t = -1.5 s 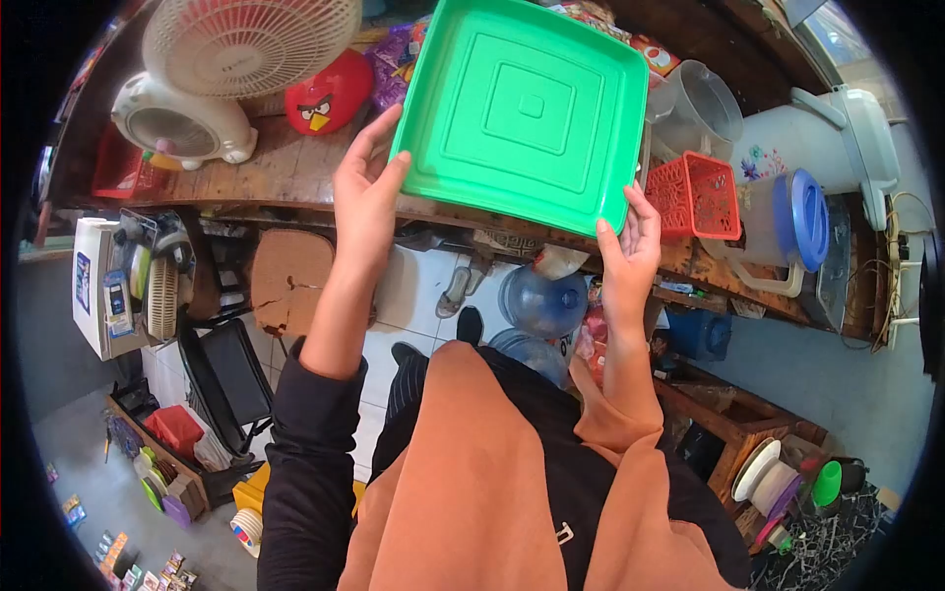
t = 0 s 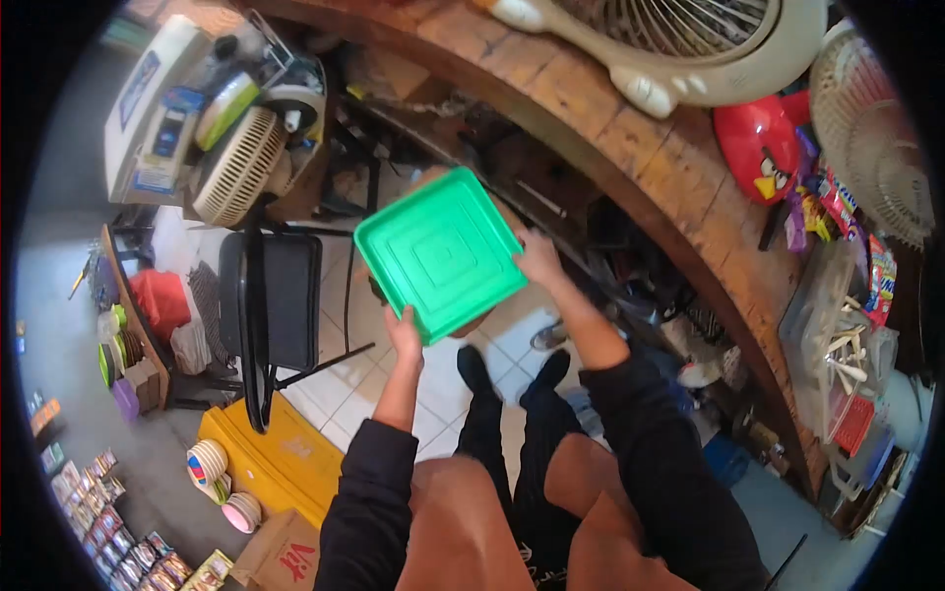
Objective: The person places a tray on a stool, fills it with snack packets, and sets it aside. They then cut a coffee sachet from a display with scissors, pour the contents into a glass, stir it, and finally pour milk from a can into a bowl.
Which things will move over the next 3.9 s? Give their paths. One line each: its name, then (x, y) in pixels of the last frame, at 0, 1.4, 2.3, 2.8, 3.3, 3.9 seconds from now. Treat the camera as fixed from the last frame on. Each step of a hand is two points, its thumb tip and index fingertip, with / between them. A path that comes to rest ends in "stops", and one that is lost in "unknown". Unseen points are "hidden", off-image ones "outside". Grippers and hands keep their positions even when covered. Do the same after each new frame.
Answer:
green plastic tray: (442, 254) (509, 355) (487, 357) (488, 370) (484, 362) (488, 373)
brown plastic stool: (428, 185) (483, 275) (469, 268) (483, 282) stops
left hand: (407, 304)/(399, 294) (477, 397)/(449, 393) (446, 391)/(424, 391) (451, 404)/(430, 409) (445, 398)/(422, 390) (824, 287)/(829, 271)
right hand: (516, 258)/(512, 240) (563, 354)/(570, 345) (545, 368)/(551, 359) (542, 374)/(551, 363) (560, 374)/(576, 345) (890, 334)/(893, 321)

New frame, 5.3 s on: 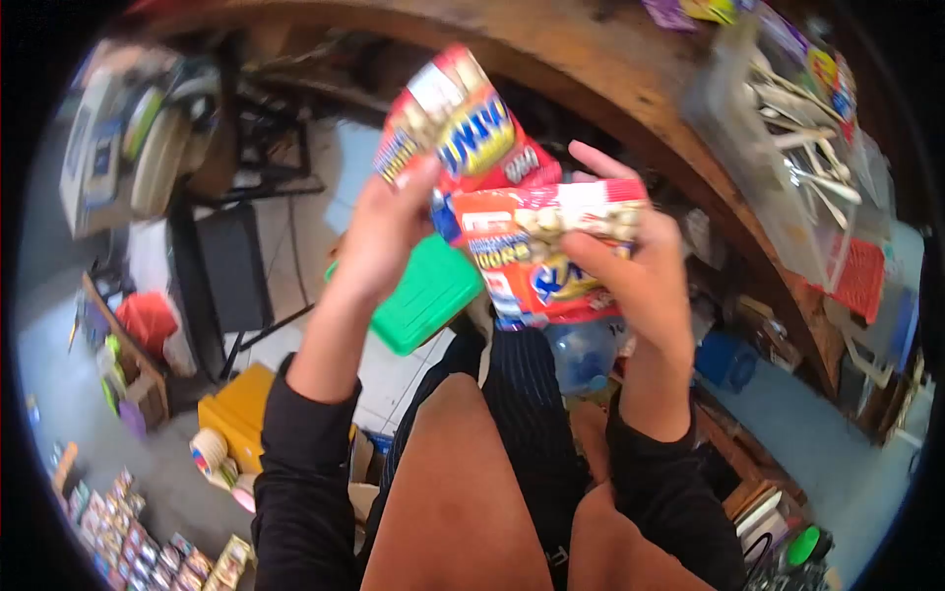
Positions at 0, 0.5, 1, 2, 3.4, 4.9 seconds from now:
red Sukro snack packet: (450, 133) (355, 270) (353, 260) (354, 250) stops
red Sukro snack packet: (546, 251) (395, 301) (391, 240) (386, 219) stops
red Sukro snack packet: hidden hidden hidden hidden (847, 92) (406, 315)
left hand: (432, 157)/(451, 157) (330, 287)/(332, 275) (332, 266)/(329, 259) (351, 201)/(347, 174) outside (371, 313)/(366, 274)
right hand: (559, 247)/(561, 206) (375, 292)/(385, 282) (384, 238)/(388, 226) (463, 235)/(472, 200) (845, 114)/(837, 86) (399, 324)/(402, 301)

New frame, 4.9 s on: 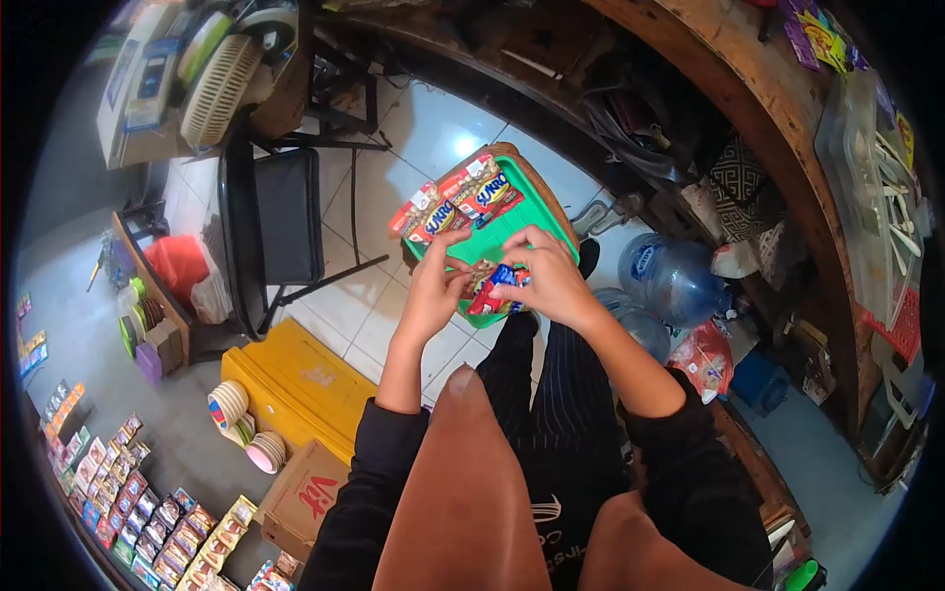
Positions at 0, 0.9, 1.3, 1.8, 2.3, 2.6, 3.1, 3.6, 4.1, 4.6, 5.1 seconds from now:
red Sukro snack packet: (478, 279) (454, 263) (453, 254) (448, 229) (450, 230) (453, 229) (460, 238) stops
red Sukro snack packet: (506, 287) (488, 286) (514, 230) (481, 203) (494, 205) (495, 203) (511, 211) stops
left hand: (463, 279)/(467, 235) (456, 268)/(450, 254) (447, 247)/(440, 232) (446, 227)/(439, 204) (454, 248)/(412, 206) (456, 244)/(417, 206) (463, 199)/(425, 175) unknown
right hand: (500, 295)/(505, 271) (486, 294)/(505, 277) (521, 240)/(523, 209) (493, 203)/(490, 167) (489, 231)/(518, 194) (489, 222)/(516, 194) (699, 237)/(713, 225) unknown

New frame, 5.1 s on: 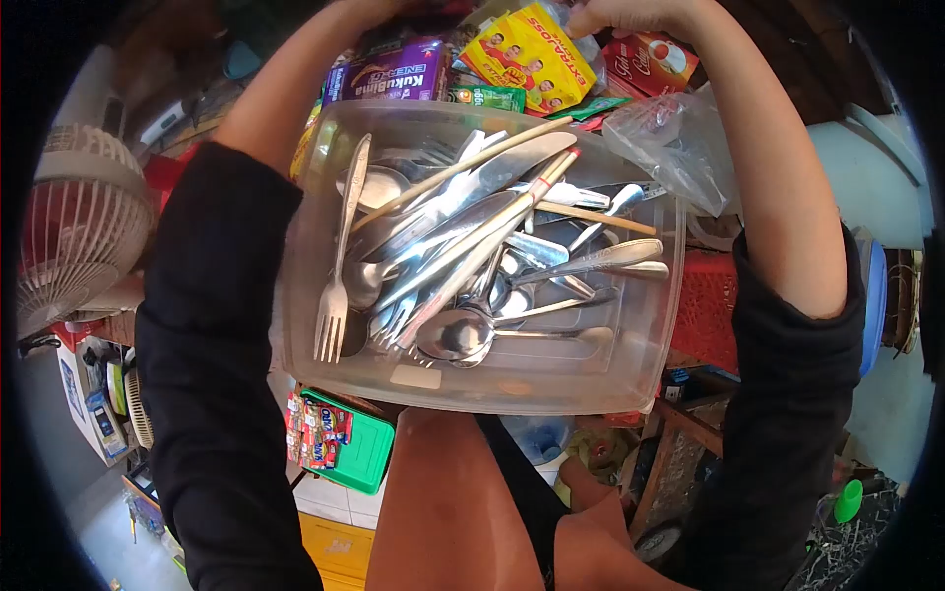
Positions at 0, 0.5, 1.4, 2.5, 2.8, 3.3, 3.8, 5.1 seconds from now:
green plastic tray: (345, 442) (345, 442) (345, 442) (353, 431) (352, 431) (311, 479) (495, 533) hidden
red Sukro snack packet: hidden hidden (167, 318) (283, 502) (282, 499) (282, 499) (282, 499) hidden
left hand: outside/(421, 9) outside (213, 326)/(205, 274) (341, 468)/(323, 470) (350, 474)/(332, 472) (297, 547)/(271, 512) outside/(285, 528) unknown
right hand: (580, 44)/(568, 10) (609, 83)/(620, 76) (480, 177)/(457, 163) (328, 449)/(317, 431) (378, 406)/(375, 392) (376, 516)/(373, 490) outside unknown

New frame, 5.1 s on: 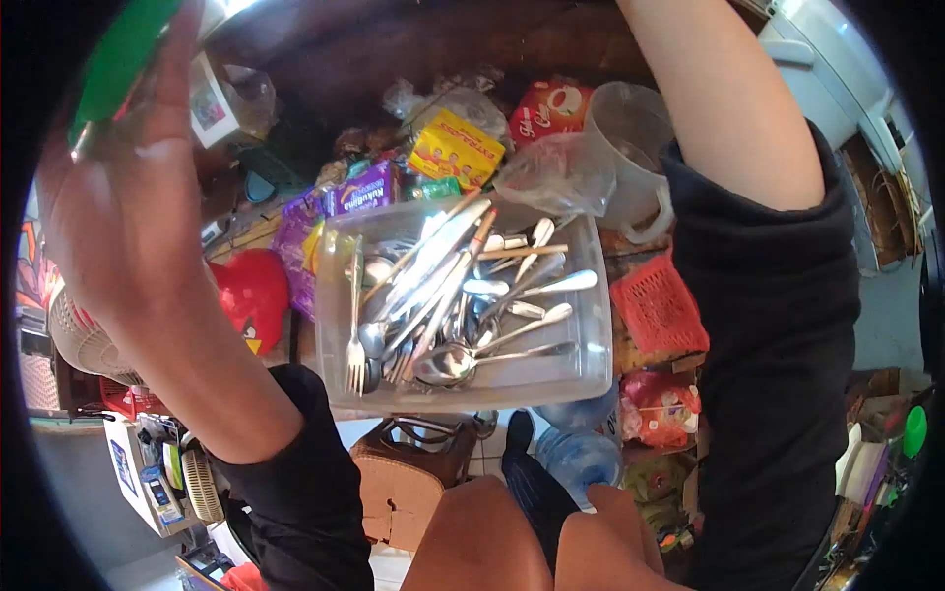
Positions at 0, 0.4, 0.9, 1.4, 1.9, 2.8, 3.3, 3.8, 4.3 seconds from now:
clear plastic jar: hidden hidden hidden (794, 202) (356, 531) (355, 536) (368, 512) (364, 517) hidden
round pink jar lid: hidden hidden hidden hidden (311, 522) (344, 485) (320, 363) stops

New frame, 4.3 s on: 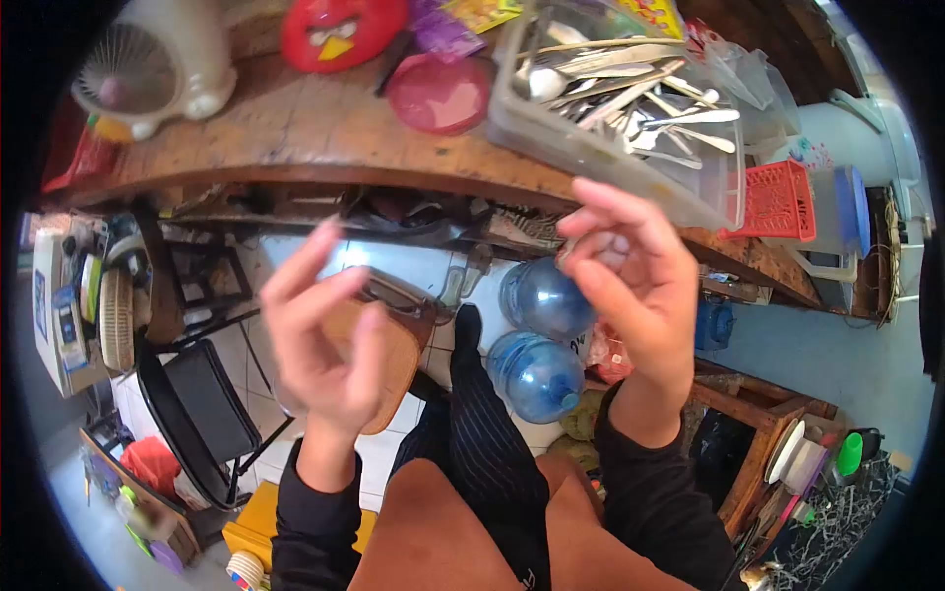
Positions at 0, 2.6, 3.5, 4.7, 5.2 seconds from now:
small clear bag of nuts: hidden (630, 15) (288, 385) (315, 395) hidden
left hand: (369, 304)/(352, 269) (608, 0)/(607, 5) (293, 402)/(287, 392) (294, 393)/(266, 375) (513, 56)/(537, 8)
right hand: (576, 270)/(581, 183) (658, 52)/(639, 34) (296, 396)/(296, 371) (350, 382)/(344, 350) (756, 32)/(743, 12)

